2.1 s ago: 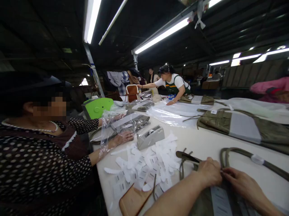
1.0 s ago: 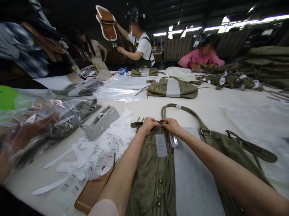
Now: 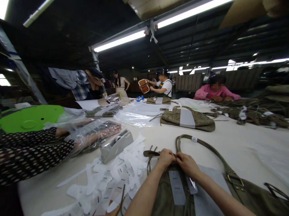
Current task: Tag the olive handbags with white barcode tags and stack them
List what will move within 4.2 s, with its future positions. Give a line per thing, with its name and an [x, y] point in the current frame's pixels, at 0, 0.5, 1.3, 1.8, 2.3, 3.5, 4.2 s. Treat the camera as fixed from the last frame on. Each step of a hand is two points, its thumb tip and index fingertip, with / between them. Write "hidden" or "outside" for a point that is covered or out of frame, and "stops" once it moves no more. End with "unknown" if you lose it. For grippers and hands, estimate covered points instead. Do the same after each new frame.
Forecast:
small white hang tag: [192, 185] [192, 185] [188, 172] [181, 172] [177, 169] [176, 161] [173, 163]
white barcode label: [177, 187] [176, 180] [179, 185] [180, 192] hidden [181, 196] [181, 196]
right hand: [178, 158]/[175, 160] [179, 158]/[177, 161] [182, 167]/[180, 162] [179, 172]/[181, 170] [178, 171]/[178, 169] [175, 163]/[178, 162] [176, 167]/[175, 167]

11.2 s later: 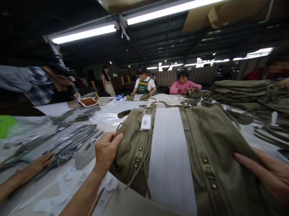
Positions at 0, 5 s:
olive handbag with white paper band: [174, 156] [181, 187]

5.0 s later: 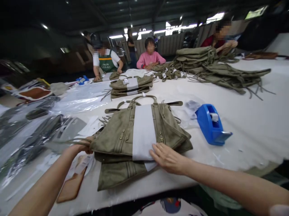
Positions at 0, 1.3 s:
olive handbag with white paper band: [142, 131] [143, 139]
right hand: [159, 159]/[152, 151] [186, 136]/[177, 133]

